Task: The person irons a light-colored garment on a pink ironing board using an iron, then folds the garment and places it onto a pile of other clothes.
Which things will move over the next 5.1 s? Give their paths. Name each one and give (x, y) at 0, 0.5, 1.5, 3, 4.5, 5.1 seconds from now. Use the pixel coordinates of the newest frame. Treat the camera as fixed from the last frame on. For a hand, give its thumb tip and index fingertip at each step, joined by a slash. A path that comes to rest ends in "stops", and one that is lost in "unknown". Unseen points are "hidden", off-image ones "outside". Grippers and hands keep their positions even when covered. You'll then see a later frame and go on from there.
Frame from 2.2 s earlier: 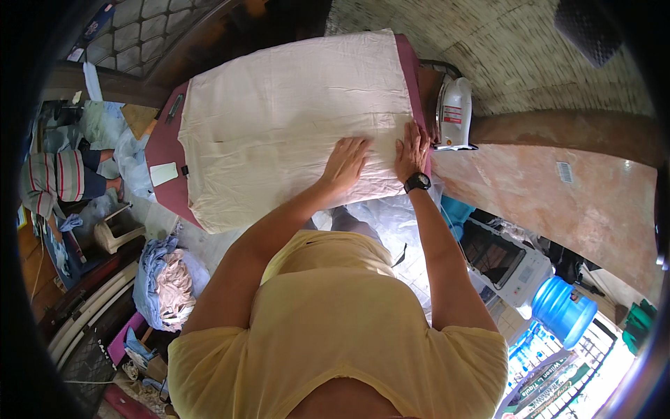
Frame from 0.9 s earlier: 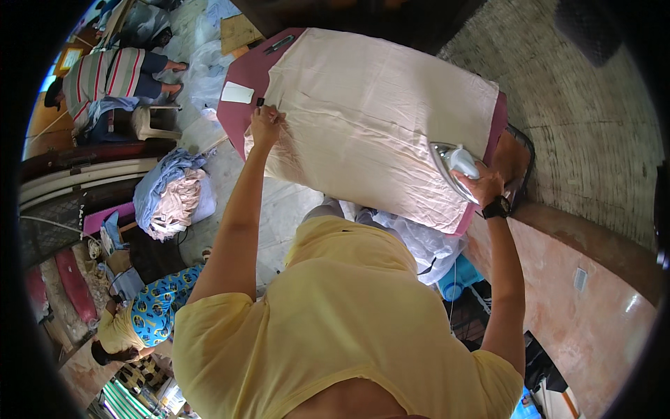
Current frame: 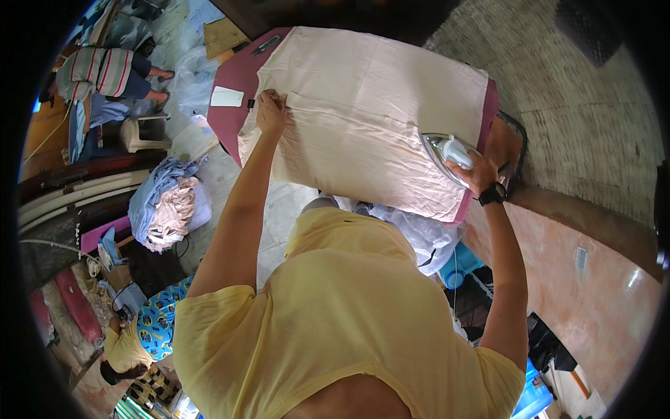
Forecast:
white electric clothes iron: (450, 158) (452, 164) (312, 109) (298, 116) (416, 153) (387, 135)
left hand: (283, 95)/(272, 95) (271, 93)/(262, 92) (271, 92)/(265, 95) (262, 113)/(260, 114) (263, 95)/(257, 100) (261, 95)/(254, 100)
right hand: (447, 166)/(465, 156) (447, 178)/(463, 164) (304, 117)/(328, 103) (286, 127)/(309, 112) (408, 169)/(431, 162) (377, 149)/(401, 138)

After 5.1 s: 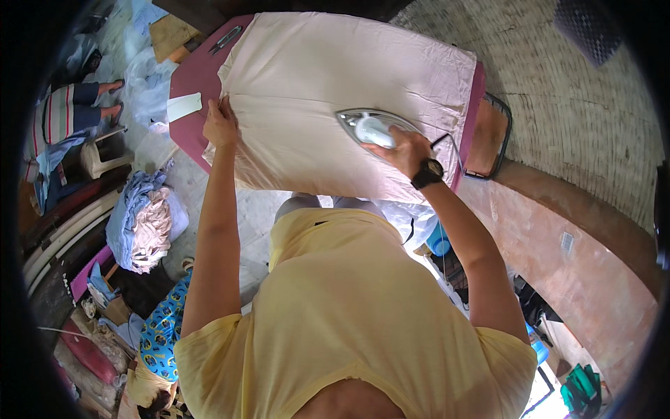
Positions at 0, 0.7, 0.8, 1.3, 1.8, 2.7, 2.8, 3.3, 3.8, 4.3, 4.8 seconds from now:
white electric clothes iron: (375, 132) (395, 137) (426, 149) (436, 136) (440, 148) (430, 151) (433, 159) (414, 156) (400, 138) (441, 151) (444, 129)
left hand: (225, 98)/(218, 105) (228, 97)/(219, 103) (228, 98)/(220, 104) (384, 135)/(395, 116) (394, 147)/(405, 127) (364, 138)/(372, 120) (339, 139)/(344, 120) (303, 134)/(298, 111) (301, 135)/(297, 111) (335, 140)/(335, 113) (371, 144)/(377, 119)
right hand: (367, 149)/(390, 133) (385, 148)/(407, 138) (419, 151)/(437, 150) (436, 128)/(444, 146) (439, 138)/(444, 157) (424, 148)/(436, 151) (425, 159)/(439, 157) (408, 166)/(422, 149) (385, 135)/(405, 134) (436, 142)/(445, 157) (443, 111)/(451, 122)

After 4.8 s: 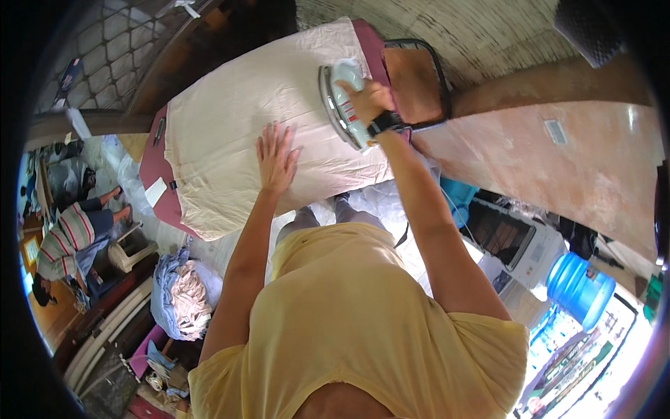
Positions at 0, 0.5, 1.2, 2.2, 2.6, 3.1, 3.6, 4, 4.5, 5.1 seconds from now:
white electric clothes iron: (345, 100) (421, 77) (422, 85) (422, 85) (422, 85) (422, 85) (422, 85) (422, 85) (430, 86) (335, 165)
pale pink T-shirt with hang tag: (272, 126) (272, 126) (281, 128) (270, 121) (281, 109) (279, 108) (273, 124) (271, 127) (268, 137) (268, 137)
left hand: (297, 150)/(289, 127) (203, 204)/(190, 197) (182, 142)/(171, 139) (326, 113)/(338, 105) (355, 69)/(361, 69) (360, 71)/(371, 64) (298, 193)/(299, 181) (365, 185)/(370, 161) (388, 192)/(399, 166) (292, 202)/(292, 198)
right hand: (337, 85)/(362, 88) (408, 62)/(427, 58) (366, 81)/(375, 76) (382, 154)/(382, 147) (372, 157)/(379, 153) (383, 160)/(390, 160) (386, 160)/(397, 159) (393, 163)/(391, 157) (428, 57)/(435, 71) (341, 178)/(349, 153)

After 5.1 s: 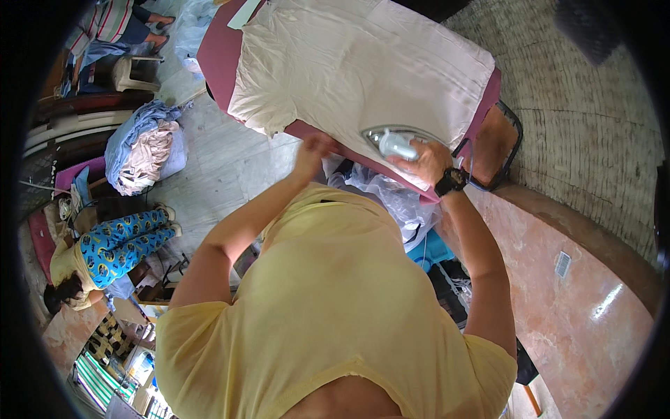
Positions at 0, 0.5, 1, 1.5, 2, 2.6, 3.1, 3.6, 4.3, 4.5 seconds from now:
white electric clothes iron: (403, 147) (353, 133) (343, 113) (285, 64) (273, 39) (257, 42) (255, 36) (254, 33) (230, 46) (266, 50)
pale pink T-shirt with hang tag: (361, 82) (362, 73) (354, 65) (333, 52) (322, 46) (311, 36) (311, 36) (320, 41) (330, 49) (332, 45)
left hand: (327, 142)/(329, 140) (279, 113)/(278, 119) (244, 70)/(236, 72) (250, 57)/(253, 47) (253, 50)/(259, 39) (243, 20)/(244, 6) (245, 24)/(239, 28) (246, 80)/(240, 89) (239, 77)/(236, 84) (238, 61)/(237, 66)
right hand: (393, 160)/(412, 148) (341, 143)/(359, 133) (340, 122)/(359, 112) (285, 72)/(310, 67) (272, 40)/(300, 41) (258, 51)/(284, 45) (257, 45)/(281, 36) (252, 39)/(273, 29) (226, 51)/(249, 40) (262, 53)/(283, 50)

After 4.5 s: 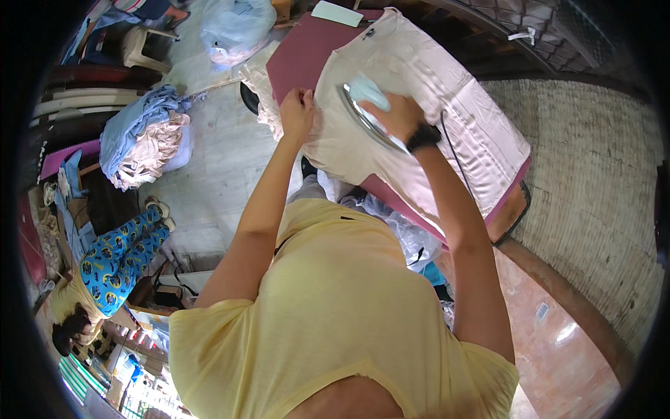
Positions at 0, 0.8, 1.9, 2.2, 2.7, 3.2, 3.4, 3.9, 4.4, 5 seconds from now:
white electric clothes iron: (371, 107) (364, 114) (405, 153) (413, 150) (450, 179) (431, 119) (442, 134) (445, 138) (484, 189) (471, 194)
pale pink T-shirt with hang tag: (417, 110) (416, 113) (414, 122) (411, 127) stops
left hand: (311, 91)/(306, 94) (309, 88)/(303, 88) (325, 60)/(314, 58) (327, 53)/(319, 50) (391, 106)/(400, 88) (386, 95)/(388, 73) (396, 114)/(402, 91) (395, 115)/(398, 93) (442, 239)/(453, 236) (436, 256)/(444, 257)
right hand: (362, 106)/(374, 104) (356, 119)/(376, 111) (397, 162)/(417, 159) (405, 152)/(423, 157) (443, 185)/(459, 183) (446, 108)/(438, 116) (459, 132)/(451, 137) (459, 142)/(454, 145) (497, 188)/(490, 190) (488, 188)/(473, 199)

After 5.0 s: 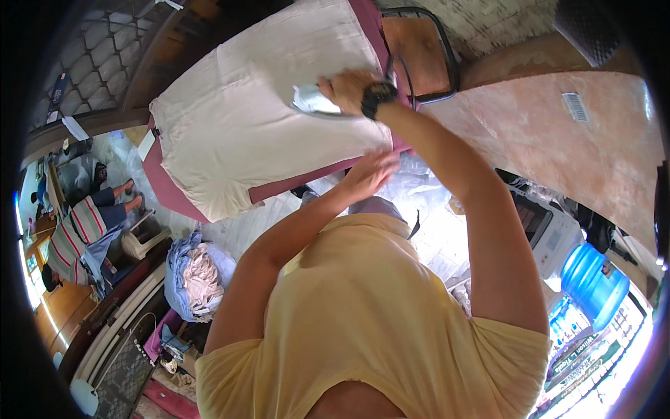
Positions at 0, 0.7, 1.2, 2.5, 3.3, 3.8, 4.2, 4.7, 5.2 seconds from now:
white electric clothes iron: (322, 101) (388, 153) (383, 127) (389, 133) (387, 125) (381, 95) (383, 89) (373, 138) (299, 161)
pale pink T-shirt with hang tag: (272, 110) (286, 106) (282, 107) (280, 113) (284, 109) (284, 104) (274, 108) stops
left hand: (389, 176)/(396, 169) (361, 57)/(365, 44) (366, 49)/(363, 41) (380, 83)/(384, 81) (360, 40)/(360, 33) (360, 41)/(361, 34) (346, 27)/(348, 19) (310, 182)/(308, 175) (248, 185)/(253, 185)
right hand: (319, 79)/(342, 96) (375, 162)/(396, 166) (369, 136)/(392, 139) (378, 134)/(394, 150) (375, 131)/(395, 138) (370, 91)/(390, 107) (374, 85)/(394, 94) (368, 153)/(387, 141) (289, 167)/(309, 157)

